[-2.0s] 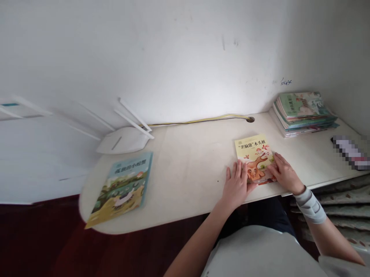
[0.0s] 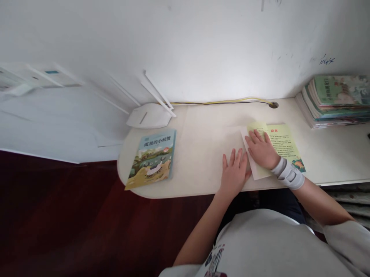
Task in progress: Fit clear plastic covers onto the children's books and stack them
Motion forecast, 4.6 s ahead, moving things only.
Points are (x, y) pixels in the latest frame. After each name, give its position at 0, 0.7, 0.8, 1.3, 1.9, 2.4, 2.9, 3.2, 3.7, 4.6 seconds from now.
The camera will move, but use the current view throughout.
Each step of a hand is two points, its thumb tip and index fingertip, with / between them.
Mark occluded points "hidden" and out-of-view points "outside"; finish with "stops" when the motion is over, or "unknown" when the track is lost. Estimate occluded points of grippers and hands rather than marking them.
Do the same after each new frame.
clear plastic book cover: (236, 152) (236, 152) (236, 152) (236, 152) (238, 147) (240, 147) (246, 148) (247, 149) (246, 151) (241, 151)
left hand: (249, 169)/(248, 153) (272, 161)/(272, 141) (268, 163)/(251, 142) (242, 163)/(228, 145) (243, 164)/(232, 148) (241, 164)/(236, 151) (243, 147)/(233, 137) (244, 147)/(232, 137) (243, 147)/(236, 137) (243, 148)/(237, 135)
right hand: (250, 147)/(245, 137) (271, 147)/(270, 124) (258, 154)/(255, 130) (254, 154)/(252, 136) (244, 153)/(241, 141) (248, 145)/(247, 135) (250, 144)/(248, 139) (248, 145)/(244, 139) (251, 130)/(251, 120) (249, 142)/(243, 133)

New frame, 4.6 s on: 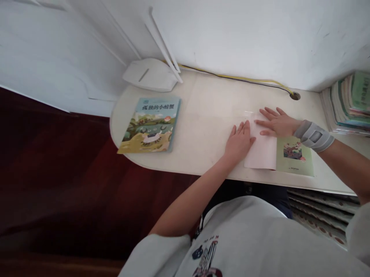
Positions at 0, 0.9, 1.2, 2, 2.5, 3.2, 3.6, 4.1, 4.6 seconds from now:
yellow children's book: (277, 149) (278, 145) (278, 143) (278, 140) (279, 139) (275, 140) (274, 142) (274, 143) (271, 140)
clear plastic book cover: (254, 140) (251, 136) (251, 134) (259, 137) (263, 135) (259, 137) stops
left hand: (253, 137)/(249, 122) (253, 140)/(256, 131) (253, 140)/(256, 133) (249, 138)/(252, 135) (279, 169)/(283, 157) (267, 166)/(273, 156) (266, 168)/(270, 157) (260, 164)/(256, 149) (234, 128)/(235, 133)
right hand: (260, 132)/(255, 121) (259, 119)/(252, 113) (257, 117)/(250, 112) (261, 124)/(257, 117) (263, 116)/(261, 109) (254, 128)/(254, 114) (252, 133)/(250, 117) (251, 133)/(251, 117) (291, 137)/(292, 126)

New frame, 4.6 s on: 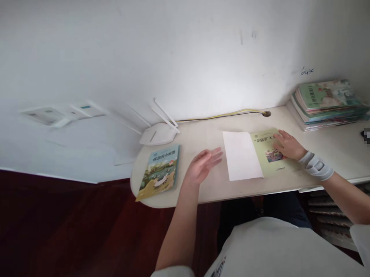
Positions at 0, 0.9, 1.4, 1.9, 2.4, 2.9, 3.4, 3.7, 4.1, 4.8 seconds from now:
yellow children's book: (258, 153) (267, 156) (264, 155) stops
clear plastic book cover: (242, 155) (267, 156) (264, 154) (263, 155) (265, 154) (262, 152) (265, 156) stops
left hand: (215, 153)/(219, 157) (270, 144)/(265, 135) (241, 143)/(238, 148) (239, 140)/(241, 141) (269, 161)/(261, 145) (264, 163)/(263, 147) (246, 152)/(238, 143) (243, 151)/(235, 145) (238, 143)/(231, 134) (266, 150)/(260, 140)
right hand: (272, 145)/(271, 136) (283, 140)/(285, 128) (285, 142)/(290, 146) (278, 135)/(278, 135) (278, 134)/(278, 133) (250, 168)/(248, 148) (273, 147)/(276, 136) (276, 146)/(282, 136) (265, 141)/(264, 137) (261, 139)/(262, 139)

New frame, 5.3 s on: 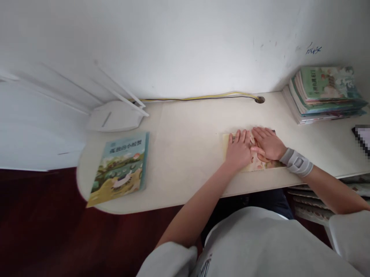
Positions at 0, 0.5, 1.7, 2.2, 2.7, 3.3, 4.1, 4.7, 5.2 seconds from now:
yellow children's book: (253, 150) (254, 153) (314, 134) (335, 81) (333, 83) (339, 83) stops
clear plastic book cover: (253, 150) (254, 153) (314, 134) (335, 81) (333, 83) (339, 83) stops
clear plastic book cover: hidden hidden hidden hidden hidden (235, 147) (259, 142) (248, 149) (252, 152)
left hand: (253, 147)/(248, 133) (237, 135)/(232, 136) (271, 149)/(268, 140) (303, 95)/(300, 83) (307, 92)/(301, 84) (201, 134)/(189, 129) (197, 144)/(210, 134) (222, 166)/(215, 149) (244, 174)/(238, 152)
right hand: (250, 150)/(251, 131) (256, 143)/(258, 130) (318, 125)/(308, 118) (349, 74)/(343, 79) (344, 76)/(346, 76) (266, 139)/(263, 132) unknown

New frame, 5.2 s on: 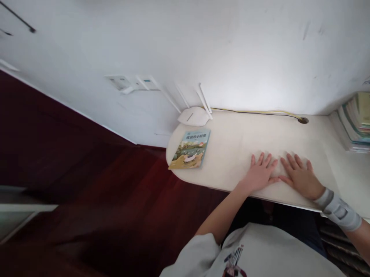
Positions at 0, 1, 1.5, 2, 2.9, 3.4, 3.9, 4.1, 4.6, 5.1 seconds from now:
blue children's book: (190, 149) (194, 146) (258, 145) (257, 145) (279, 150) (275, 155) (271, 157) (273, 157) (273, 158) (275, 164)
clear plastic book cover: (283, 168) (289, 163) stops
left hand: (281, 179)/(276, 159) (180, 141)/(182, 139) (248, 147)/(247, 145) (245, 147)/(245, 147) (284, 177)/(271, 147) (302, 177)/(309, 174) (299, 177)/(307, 174) (302, 178)/(310, 173) (304, 178)/(311, 174) (303, 186)/(310, 181)
right hand: (280, 175)/(280, 159) (291, 173)/(292, 159) (289, 174)/(289, 162) (288, 174)/(282, 164) (299, 169)/(302, 157) (311, 171)/(316, 161) (317, 171)/(316, 162) stops

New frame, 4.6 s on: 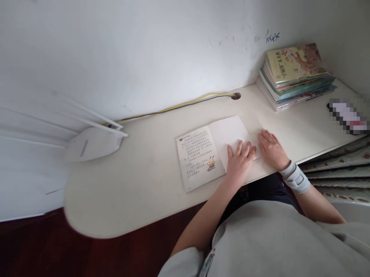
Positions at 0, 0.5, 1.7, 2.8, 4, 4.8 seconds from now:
blue children's book: (215, 153) (220, 158) (224, 152) (227, 152) (229, 150) (234, 149)
left hand: (250, 157)/(256, 149) (252, 164)/(257, 156) (189, 169)/(177, 156) (188, 172)/(191, 162) (196, 166)/(194, 151) (198, 166)/(199, 153)
right hand: (260, 143)/(257, 135) (260, 144)/(258, 134) (236, 163)/(230, 143) (219, 171)/(214, 151) (230, 159)/(226, 142) (236, 154)/(230, 138)

